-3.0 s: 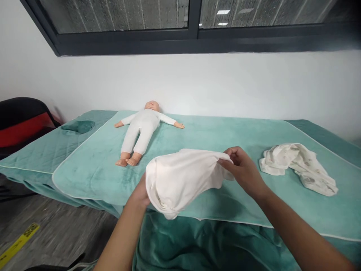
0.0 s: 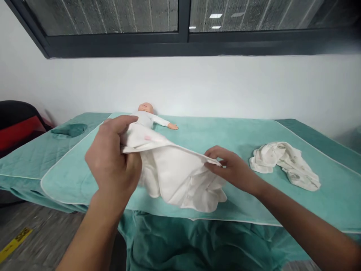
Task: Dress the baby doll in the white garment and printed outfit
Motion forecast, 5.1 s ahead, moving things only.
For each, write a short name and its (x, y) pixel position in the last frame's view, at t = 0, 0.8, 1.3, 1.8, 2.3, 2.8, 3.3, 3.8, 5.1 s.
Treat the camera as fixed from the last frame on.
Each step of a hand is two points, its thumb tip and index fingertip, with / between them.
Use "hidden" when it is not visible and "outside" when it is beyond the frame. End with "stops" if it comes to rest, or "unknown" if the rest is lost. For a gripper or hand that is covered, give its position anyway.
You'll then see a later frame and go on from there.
white printed baby shirt: (178, 172) (193, 155) (190, 149) (190, 147) (187, 146) (195, 146) stops
left hand: (130, 141)/(139, 119) (170, 134)/(171, 130) (178, 136)/(176, 128) (182, 134)/(178, 129) (166, 137)/(169, 132) (152, 145)/(152, 146) (153, 134)/(155, 133) (175, 151)/(170, 157) (198, 164)/(201, 163)
right hand: (207, 163)/(213, 167) (215, 135)/(212, 132) (198, 136)/(198, 128) (197, 134)/(198, 129) (196, 136)/(195, 133) (174, 138)/(176, 134) (177, 137)/(173, 133) (175, 137)/(175, 134) (225, 135)/(226, 129)

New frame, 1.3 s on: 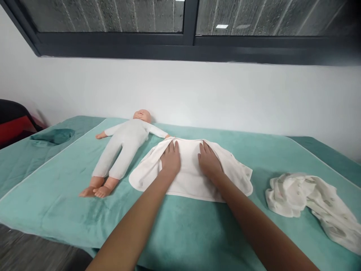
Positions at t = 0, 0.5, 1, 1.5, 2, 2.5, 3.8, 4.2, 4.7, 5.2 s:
white printed baby shirt: (191, 171) (191, 167) (187, 168) (197, 169) (196, 168) (194, 167) (195, 167) (191, 166) (190, 165) (191, 163)
left hand: (178, 153)/(176, 143) (182, 151)/(178, 143) (163, 156)/(166, 149) (145, 164)/(145, 165) (146, 152)/(149, 150) (172, 176)/(166, 183) (200, 196)/(204, 195) (198, 191)/(200, 188) (176, 151)/(174, 146) (179, 149)/(174, 142)
right hand: (201, 154)/(201, 144) (200, 151)/(202, 144) (199, 154)/(198, 149) (172, 155)/(175, 149) (176, 154)/(172, 148) (174, 153)/(174, 148) (235, 156)/(235, 149) (193, 163)/(198, 154) (200, 149)/(204, 147) (200, 148)/(204, 146)

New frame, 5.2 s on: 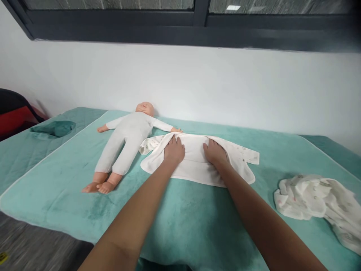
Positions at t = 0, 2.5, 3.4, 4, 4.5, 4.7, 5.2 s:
baby doll with white cloth body: (133, 131) (204, 158) (199, 157) (199, 157) (201, 154) (205, 155) (204, 154)
white printed baby shirt: (196, 160) (231, 173) (177, 163) (175, 160) (175, 162) stops
left hand: (183, 145)/(179, 138) (191, 155)/(191, 154) (165, 147)/(165, 145) (158, 141)/(160, 142) (171, 145)/(172, 144) (172, 146)/(174, 143) (174, 148)/(175, 143)
right hand: (206, 144)/(210, 142) (209, 130)/(207, 135) (174, 137)/(174, 134) (176, 140)/(179, 140) (206, 131)/(205, 131) (223, 140)/(224, 144) (215, 141)/(224, 137)

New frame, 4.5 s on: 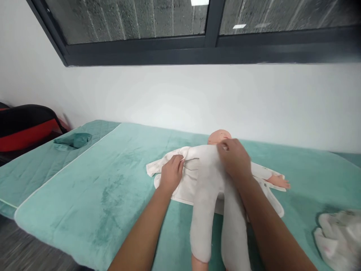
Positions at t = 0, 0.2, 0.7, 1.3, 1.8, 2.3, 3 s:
baby doll with white cloth body: (216, 173) (220, 174) (219, 173) (209, 176) (215, 178) (211, 179) (209, 179)
white printed baby shirt: (187, 181) (188, 182) (189, 183) (189, 183) (199, 166) (200, 178) (197, 176)
left hand: (183, 161)/(184, 159) (184, 163)/(186, 159) (186, 164)/(188, 159) (207, 162)/(212, 166) (219, 193)/(232, 189) (168, 180)/(170, 166) (143, 169)/(148, 157)
right hand: (221, 147)/(220, 147) (241, 158)/(242, 161) (232, 160)/(241, 154) (222, 165)/(231, 155) stops

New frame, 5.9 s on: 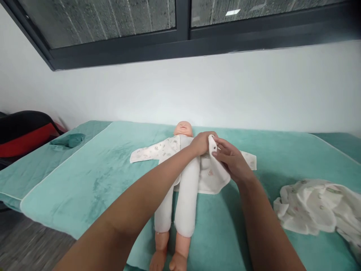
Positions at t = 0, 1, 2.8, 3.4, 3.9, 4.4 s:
baby doll with white cloth body: (185, 167) (181, 169) (179, 168) (186, 149) (186, 151) (187, 152)
white printed baby shirt: (208, 167) (189, 156) (180, 159) (186, 140) (186, 142) (187, 143)
left hand: (215, 146)/(216, 144) (180, 165)/(187, 153) (169, 169)/(168, 156) unknown
right hand: (214, 151)/(211, 139) (185, 179)/(195, 183) (192, 160)/(198, 153) (197, 138)/(202, 133) (204, 156)/(202, 152) (209, 166)/(207, 163)

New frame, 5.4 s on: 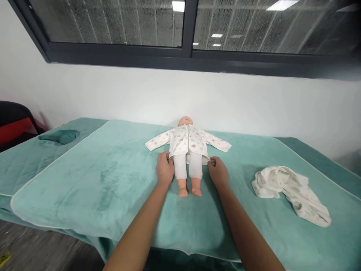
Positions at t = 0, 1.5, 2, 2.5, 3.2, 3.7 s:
white printed baby pants: (290, 188) (256, 177) (254, 179) (253, 177) (189, 165) (164, 173)
right hand: (210, 162)/(210, 160) (240, 189)/(239, 183) (239, 192)/(239, 186) (240, 182)/(238, 181) (223, 134)/(219, 120) (192, 149)/(192, 150)

